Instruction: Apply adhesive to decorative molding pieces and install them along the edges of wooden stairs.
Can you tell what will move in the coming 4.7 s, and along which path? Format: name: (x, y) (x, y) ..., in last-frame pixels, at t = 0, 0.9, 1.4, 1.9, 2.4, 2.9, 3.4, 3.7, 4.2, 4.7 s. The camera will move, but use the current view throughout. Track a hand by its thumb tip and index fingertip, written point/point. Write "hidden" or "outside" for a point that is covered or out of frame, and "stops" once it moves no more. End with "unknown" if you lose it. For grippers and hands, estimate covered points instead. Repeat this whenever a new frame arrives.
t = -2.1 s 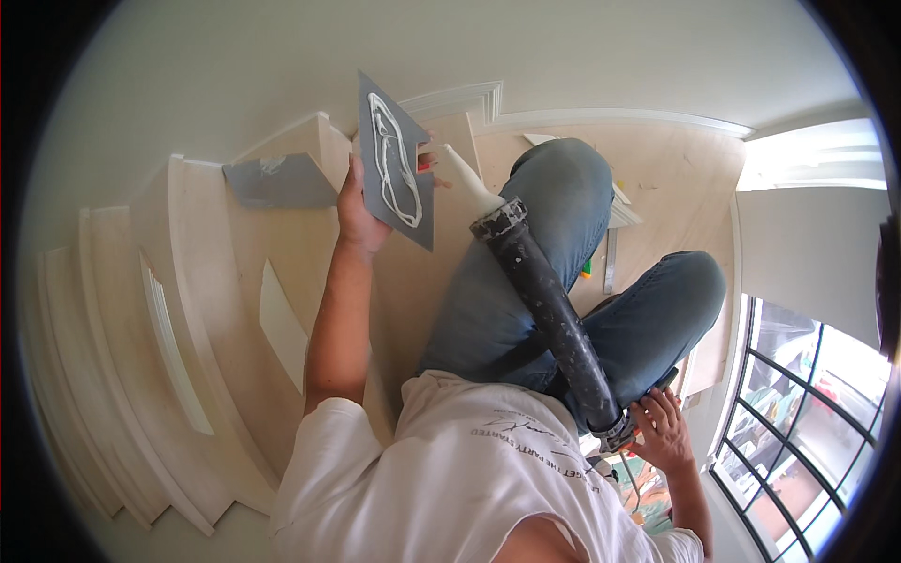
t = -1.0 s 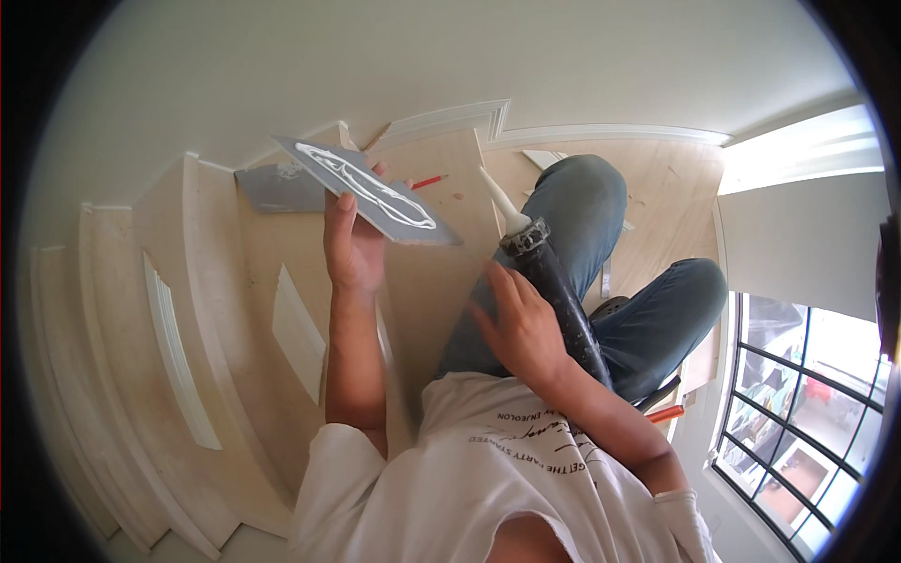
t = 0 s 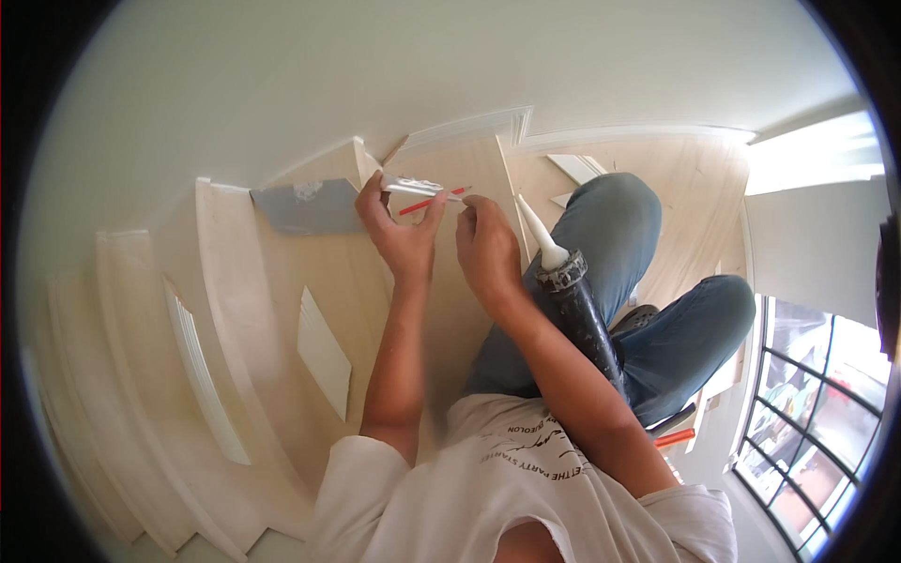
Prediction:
notched white molding piece with gray back: (420, 189) (413, 146) (401, 148) (391, 142) (386, 135) stops
left hand: (442, 193)/(379, 171) (445, 200)/(413, 196) (418, 169)/(405, 164) (414, 165)/(395, 160) (415, 154)/(395, 158) (414, 152)/(386, 157) (414, 149)/(386, 154) (415, 150)/(385, 154) (414, 161)/(377, 164) (443, 147)/(407, 147)
right hand: (465, 214)/(471, 199) (435, 116)/(445, 113) (417, 121)/(418, 119) (399, 115)/(404, 112) (390, 112)/(388, 103) (407, 104)/(399, 104) (406, 107)/(395, 107) (388, 100)/(384, 97) stops

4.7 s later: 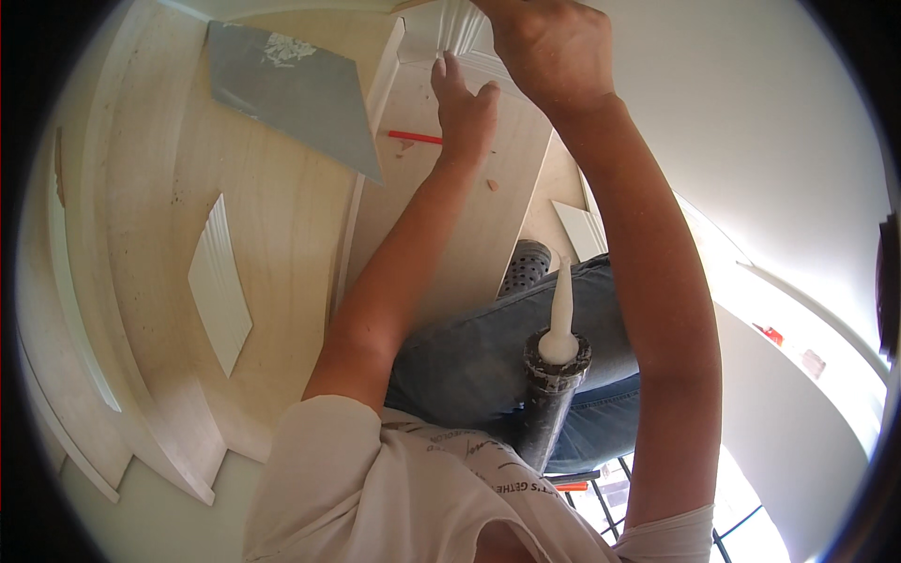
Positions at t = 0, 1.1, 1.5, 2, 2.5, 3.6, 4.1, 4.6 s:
notched white molding piece with gray back: (439, 27) (440, 28) (451, 22) (454, 17) (453, 13) (410, 19) (429, 18) (430, 26)
left hand: (491, 85)/(444, 56) (492, 90)/(448, 54) (484, 78)/(452, 49) (448, 11)/(443, 58) (435, 7)/(429, 51) (397, 81)/(375, 48) (415, 87)/(396, 54) (443, 82)/(418, 62)
right hand: (498, 4)/outside (502, 1)/outside (507, 13)/(514, 6) (570, 31)/(576, 25) (568, 4)/(577, 4) (533, 38)/(518, 26) (494, 24)/outside (463, 32)/outside

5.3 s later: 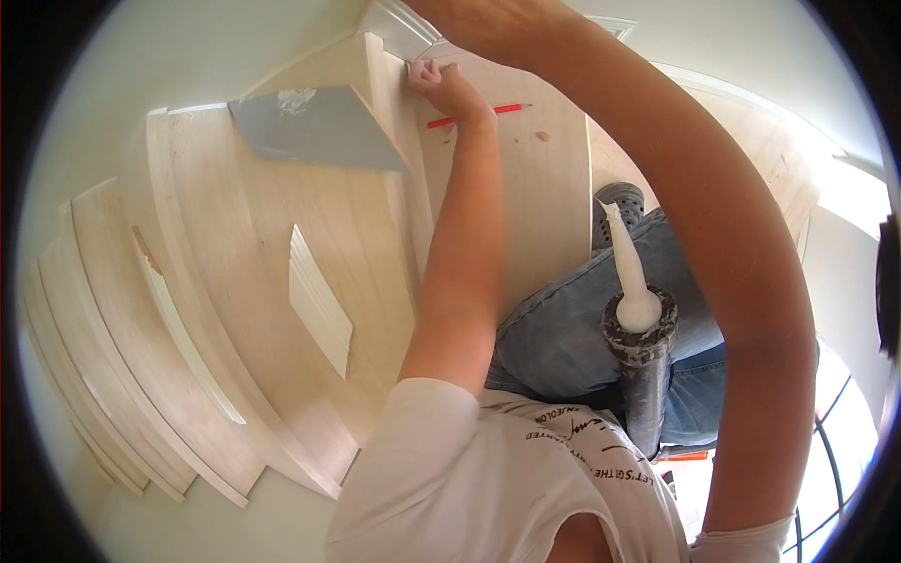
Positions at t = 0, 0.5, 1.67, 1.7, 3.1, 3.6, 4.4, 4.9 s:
left hand: (454, 69)/(425, 56) (449, 68)/(406, 56) (466, 65)/(434, 44) (474, 64)/(443, 38) outside/(354, 24) (380, 1)/(351, 43) (467, 230)/(468, 235) (628, 412)/(637, 346)
right hand: (415, 5)/outside (423, 1)/outside (445, 4)/outside (453, 5)/outside outside outside (638, 409)/(681, 363) (641, 434)/(692, 371)

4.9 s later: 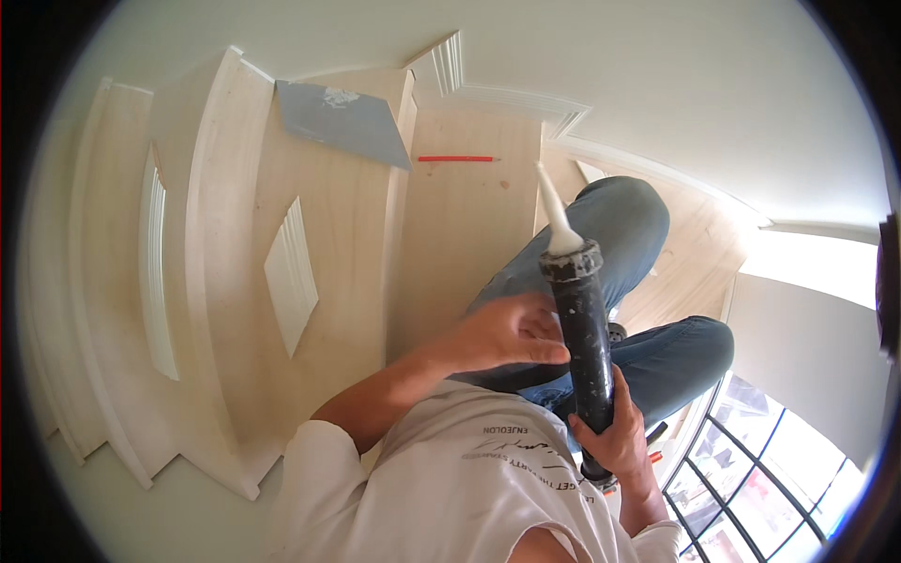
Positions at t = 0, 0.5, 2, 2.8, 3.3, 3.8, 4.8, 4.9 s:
black caulking gun with white nozzle: (587, 352) (537, 336) (447, 182) (467, 208) (483, 241) (509, 265) (538, 310) (533, 313)
left hand: (564, 357)/(567, 320) (526, 265)/(524, 277) (366, 113)/(395, 122) (397, 130)/(425, 147) (416, 160)/(445, 172) (450, 178)/(476, 194) (491, 223)/(512, 239) (488, 226)/(509, 244)
right hand: (575, 420)/(616, 361) (645, 421)/(633, 395) (607, 309)/(607, 295) (615, 368)/(626, 321) (619, 388)/(626, 354) (634, 418)/(645, 380) (645, 450)/(662, 425) (645, 465)/(660, 426)

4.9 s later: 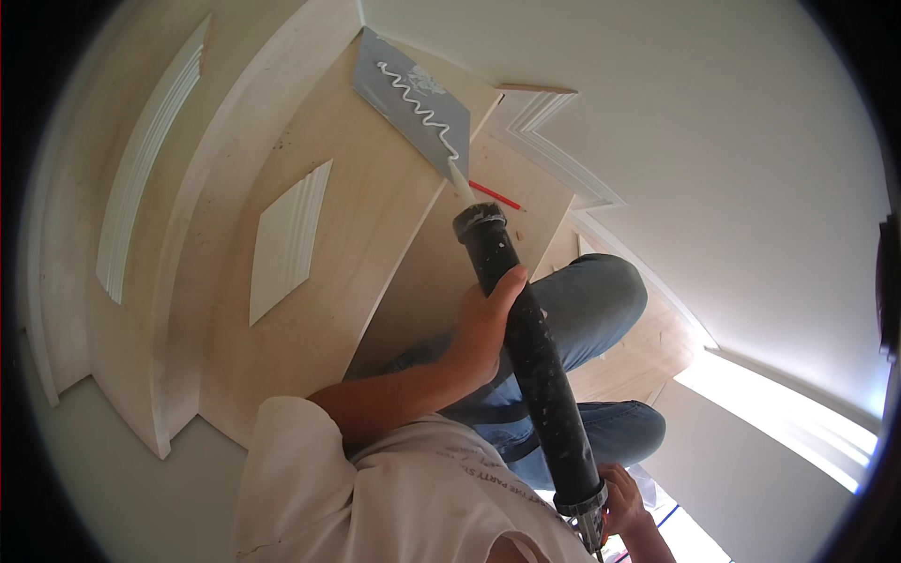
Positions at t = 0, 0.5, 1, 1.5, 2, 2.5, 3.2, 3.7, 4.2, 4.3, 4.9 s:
black caulking gun with white nozzle: (535, 362) (533, 352) (548, 314) (559, 287) (570, 301) (569, 329) (592, 361) (631, 405) (610, 393) (605, 392) (614, 382)
left hand: (518, 269)/(523, 290) (511, 251)/(520, 277) (511, 206)/(524, 230) (519, 181)/(536, 209) (532, 193)/(547, 219) (542, 249)/(560, 271) (627, 343)/(612, 332) (644, 425)/(638, 407) (570, 321)/(575, 315) (564, 311)/(567, 306) (567, 295)/(560, 286)
right hand: (571, 514)/(591, 483) (578, 543)/(594, 480) (601, 520)/(617, 454) (609, 482)/(633, 421) (624, 462)/(642, 425) (624, 463)/(634, 443) (565, 442)/(598, 403) (593, 439)/(618, 426) (585, 419)/(600, 420) (579, 416)/(590, 419) (591, 383)/(591, 395)

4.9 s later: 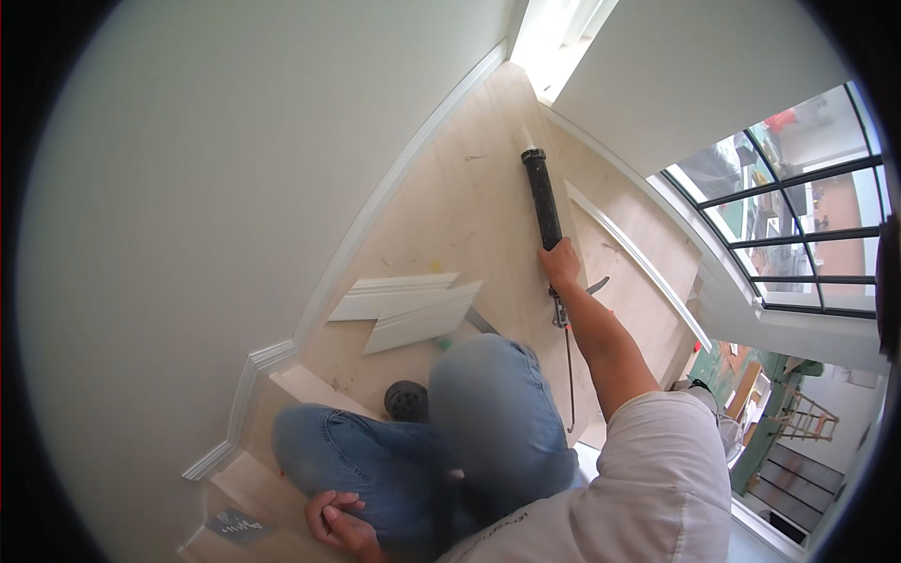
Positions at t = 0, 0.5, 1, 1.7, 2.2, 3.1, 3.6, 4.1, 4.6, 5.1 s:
angled molding piece with gray back and scuffed patch: (237, 525) (237, 525) (245, 530) (247, 515) (257, 549) (256, 552) (259, 543) (259, 544) (261, 540) (264, 522)
black caulking gun with white nozzle: (545, 211) (588, 204) (614, 249) (498, 448) (452, 480) (445, 487) (449, 482) (435, 510) (426, 525) (512, 388)
left hand: (323, 510)/(324, 493) (357, 485)/(356, 472) (257, 552)/(223, 540) (254, 541)/(220, 517) outside/(233, 559) outside outside/(236, 558) outside/(235, 559) (281, 562)/(236, 554) (284, 554)/(238, 538)
right hand: (542, 251)/(559, 247) (580, 248)/(586, 245) (652, 329)/(658, 293) (579, 497)/(571, 467) (530, 524)/(520, 490) (518, 532)/(513, 500) (523, 532)/(521, 502) (505, 550)/(499, 525) (498, 560)/(483, 536) (555, 462)/(566, 426)

